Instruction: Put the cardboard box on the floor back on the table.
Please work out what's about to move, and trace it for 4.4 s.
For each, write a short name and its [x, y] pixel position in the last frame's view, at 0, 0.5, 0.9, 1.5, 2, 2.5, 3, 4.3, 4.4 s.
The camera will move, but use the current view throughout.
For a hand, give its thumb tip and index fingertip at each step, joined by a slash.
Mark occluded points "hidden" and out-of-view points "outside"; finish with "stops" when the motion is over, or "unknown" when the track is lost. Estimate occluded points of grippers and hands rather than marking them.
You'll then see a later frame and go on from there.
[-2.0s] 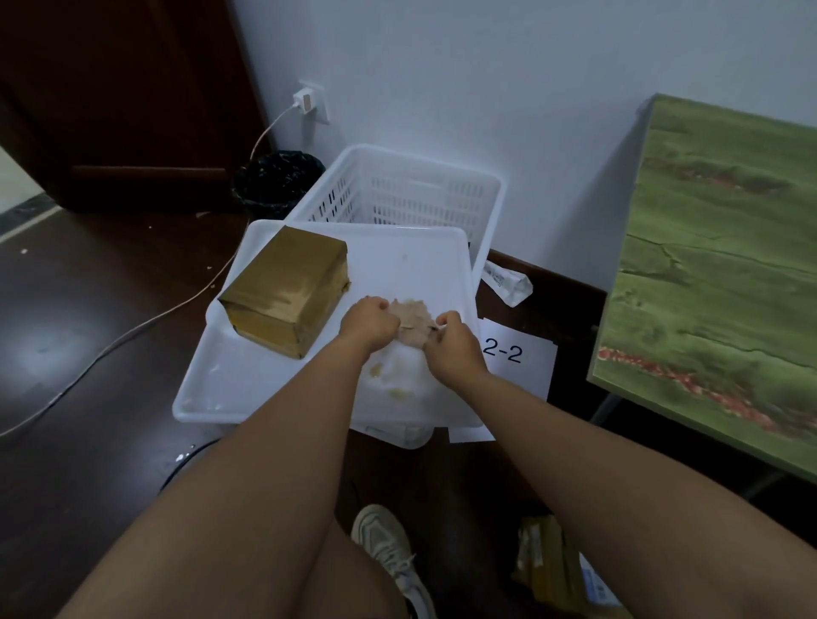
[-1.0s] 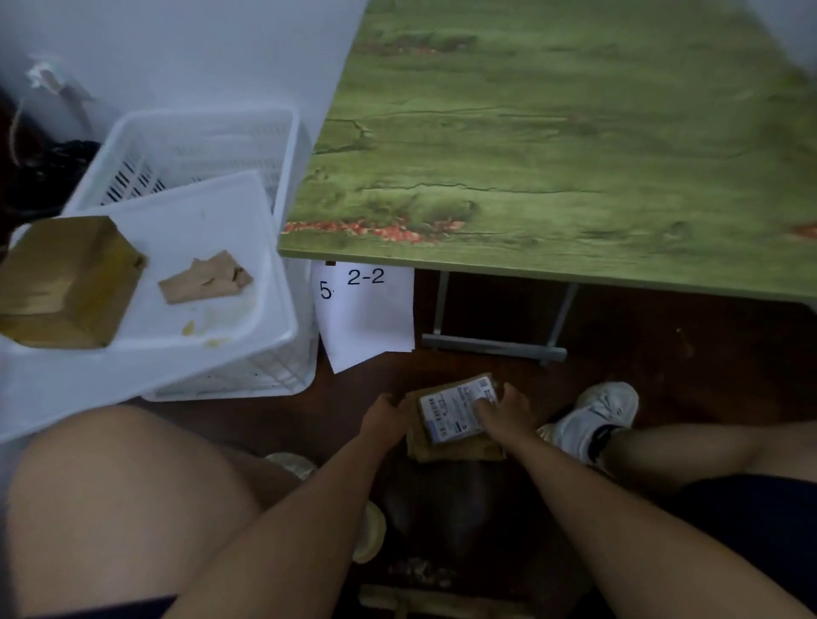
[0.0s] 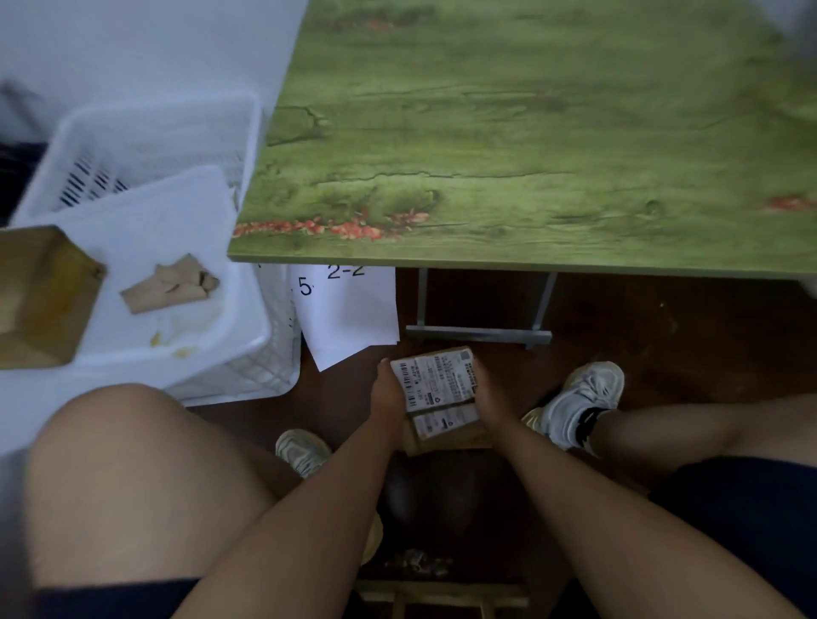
small cardboard box with white labels: [434, 380] [426, 386] [407, 403] [438, 313] [506, 157] [548, 144] [511, 16] outside outside
left hand: [389, 364]/[421, 376] [370, 354]/[413, 358] [355, 339]/[411, 371] [403, 192]/[469, 231] [368, 121]/[474, 160] [468, 77]/[509, 136] outside/[503, 6] [307, 2]/[381, 3] [305, 6]/[379, 4]
right hand: [473, 356]/[453, 364] [482, 350]/[458, 342] [499, 336]/[481, 343] [731, 357]/[645, 283] [665, 232]/[667, 202] [609, 171]/[655, 143] [523, 54]/[556, 9] [437, 48]/outside [439, 31]/outside

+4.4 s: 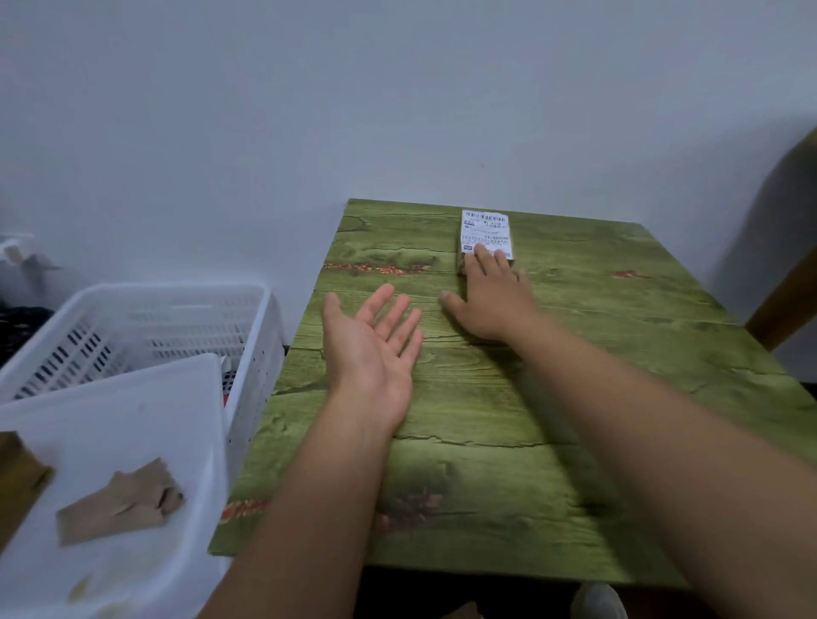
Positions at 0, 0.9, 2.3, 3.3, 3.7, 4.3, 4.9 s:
small cardboard box with white labels: [485, 239] [486, 218] stops
yellow-taped cardboard box labeled 3002: [465, 613] [465, 613] outside outside outside outside outside
left hand: [336, 293]/[398, 286] [360, 288]/[393, 287] outside outside outside outside outside
right hand: [443, 290]/[470, 248] [441, 288]/[449, 255] outside outside outside outside outside

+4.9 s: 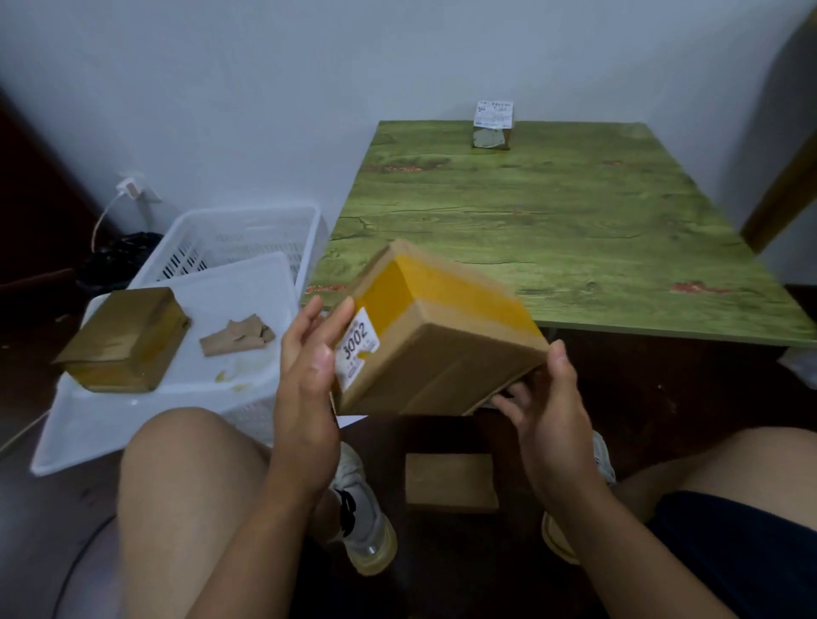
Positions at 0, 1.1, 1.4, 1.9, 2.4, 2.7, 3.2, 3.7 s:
yellow-taped cardboard box labeled 3002: [434, 332] [458, 288] [457, 196] [442, 121] [418, 135] [416, 126] [427, 108] [425, 113]
left hand: [318, 338]/[356, 296] [407, 296]/[354, 192] [412, 171]/[362, 82] [416, 121]/[386, 61] [395, 151]/[381, 115] [394, 153]/[390, 117] [408, 139]/[411, 110] [406, 141]/[410, 139]
right hand: [554, 331]/[516, 335] [513, 338]/[471, 341] [515, 218]/[483, 214] [522, 64]/[482, 108] [434, 138]/[429, 136] [433, 148]/[443, 127] [431, 126]/[451, 116] [428, 148]/[432, 149]

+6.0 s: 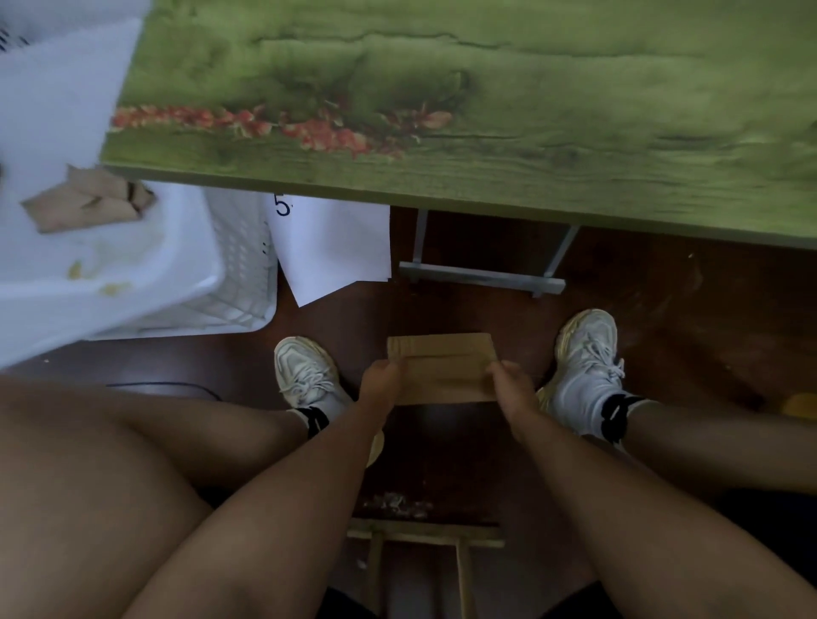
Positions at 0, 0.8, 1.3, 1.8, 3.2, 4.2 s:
brown cardboard box labeled 3006: [442, 368] [478, 382] [478, 375] [486, 384] hidden outside
left hand: [400, 359]/[405, 368] [326, 391]/[362, 384] [445, 424]/[344, 309] [475, 515]/[417, 367] unknown
right hand: [488, 365]/[484, 369] [605, 356]/[594, 336] [568, 380]/[548, 353] [532, 367]/[503, 361] unknown

